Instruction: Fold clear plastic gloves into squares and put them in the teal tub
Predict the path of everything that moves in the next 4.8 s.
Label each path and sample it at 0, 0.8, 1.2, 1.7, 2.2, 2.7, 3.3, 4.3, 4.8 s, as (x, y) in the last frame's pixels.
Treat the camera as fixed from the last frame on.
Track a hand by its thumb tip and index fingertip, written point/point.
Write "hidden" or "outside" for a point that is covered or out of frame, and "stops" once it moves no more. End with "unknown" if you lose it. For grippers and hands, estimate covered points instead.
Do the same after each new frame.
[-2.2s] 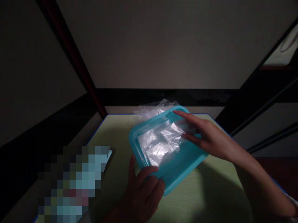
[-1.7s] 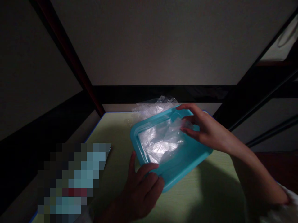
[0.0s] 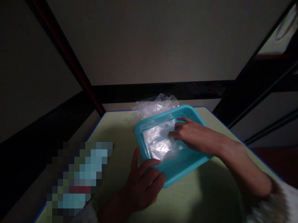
teal plastic tub: (173, 145) (172, 145) (172, 146) (175, 146) (174, 147) (178, 155) (183, 158) (186, 160) (186, 159)
folded clear plastic glove: (169, 134) (169, 135) (168, 135) (169, 136) (167, 137) (167, 147) (169, 151) stops
left hand: (156, 174)/(164, 179) (155, 174)/(163, 179) (157, 175)/(163, 180) (157, 175)/(163, 180) (149, 170)/(155, 178) (142, 177)/(151, 186) (146, 175)/(153, 188) stops
right hand: (183, 137)/(170, 139) (175, 139)/(173, 135) (174, 138)/(178, 140) (181, 138)/(174, 141) (181, 145)/(176, 144) (188, 156)/(174, 158) (193, 159)/(175, 162) (204, 163)/(178, 169) (196, 153)/(179, 161)

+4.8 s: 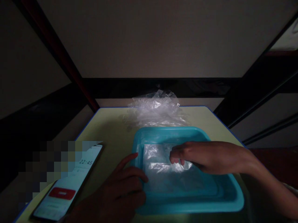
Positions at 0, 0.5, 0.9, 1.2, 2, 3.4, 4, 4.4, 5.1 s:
teal plastic tub: (183, 171) (183, 170) (183, 170) (179, 167) (100, 107) (100, 116) stops
folded clear plastic glove: (166, 157) (166, 157) (166, 156) (102, 116) stops
clear plastic glove: hidden hidden hidden hidden (154, 121) (164, 136) (167, 164) (170, 174) (178, 186)
left hand: (136, 191)/(143, 207) (133, 190)/(142, 205) (134, 189)/(143, 205) (131, 188)/(142, 202) (102, 124)/(103, 127) (145, 160)/(146, 165) unknown
right hand: (195, 160)/(175, 169) (192, 159)/(173, 165) (189, 153)/(169, 155) (181, 137)/(168, 143) (173, 121)/(168, 119) (188, 147)/(184, 150) (170, 185)/(162, 180) (176, 159)/(175, 163) (180, 152)/(175, 147)

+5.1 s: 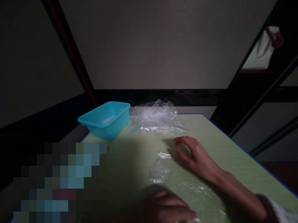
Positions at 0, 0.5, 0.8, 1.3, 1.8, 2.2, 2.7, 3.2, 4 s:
clear plastic glove: (179, 186) (176, 191) (173, 192) (172, 191) (171, 192) (172, 194) (173, 194) (171, 193) (170, 193)
left hand: outside/(194, 218) (154, 158)/(151, 151) (154, 158)/(153, 150) (148, 154)/(146, 148) (155, 152)/(152, 140) (145, 146)/(142, 132) (153, 172)/(152, 154) (137, 169)/(146, 153) (143, 158)/(151, 154)
right hand: (178, 149)/(174, 145) (166, 186)/(157, 177) (163, 201)/(150, 190) (164, 208)/(155, 194) (165, 209)/(156, 195) (164, 205)/(158, 189) (162, 200)/(147, 178) (162, 200)/(149, 175) (162, 204)/(151, 166)

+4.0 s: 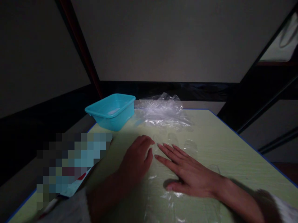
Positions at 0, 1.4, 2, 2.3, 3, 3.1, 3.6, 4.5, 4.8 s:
clear plastic glove: (173, 183) (175, 177) (179, 181) (181, 182) (177, 182) (177, 182) (176, 179) (174, 174) (173, 172)
left hand: (147, 149)/(155, 145) (167, 174)/(172, 164) (172, 192)/(176, 166) (171, 190)/(175, 167) (167, 173)/(171, 162) (166, 170)/(169, 160) (161, 162)/(164, 151) (154, 168)/(156, 176) (152, 182)/(155, 185)
right hand: (166, 192)/(155, 157) (184, 153)/(178, 146) (182, 149)/(179, 145) (176, 147)/(169, 138) (182, 141)/(173, 130) (180, 142)/(172, 132) (177, 155)/(169, 145) outside/(188, 215) unknown

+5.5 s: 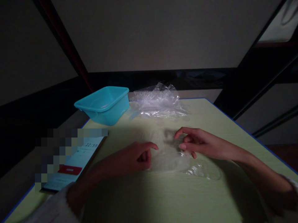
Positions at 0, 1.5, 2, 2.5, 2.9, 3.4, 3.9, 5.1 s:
clear plastic glove: (173, 158) (172, 157) (173, 156) (173, 156) (174, 157) (174, 165) (174, 174) (172, 177)
left hand: (149, 164)/(158, 152) (161, 166)/(168, 152) (179, 213)/(183, 166) (173, 202)/(177, 160) (165, 173)/(165, 152) (180, 200)/(177, 167) (162, 168)/(164, 160) (153, 153)/(161, 145)
right hand: (178, 147)/(175, 143) (176, 142)/(175, 140) (179, 140)/(179, 143) (178, 143)/(180, 143) (179, 140)/(169, 136) (175, 143)/(164, 138) (190, 139)/(173, 134) (175, 145)/(168, 142)

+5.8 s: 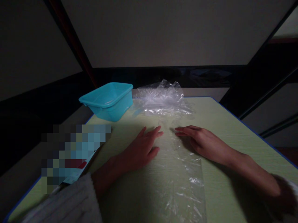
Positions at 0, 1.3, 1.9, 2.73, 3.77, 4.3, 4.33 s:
clear plastic glove: (177, 175) (175, 176) (170, 169) (170, 160) (172, 138) stops
left hand: (157, 147)/(163, 130) (152, 140)/(159, 133) (155, 142)/(163, 138) (159, 148)/(162, 150) (158, 143)/(159, 149) (157, 142)/(153, 138) (156, 142)/(153, 137)
right hand: (191, 138)/(173, 131) (182, 147)/(169, 148) (195, 216)/(187, 200) (197, 192)/(194, 201) (202, 153)/(186, 150) (180, 144)/(186, 142) (180, 144)/(186, 142)

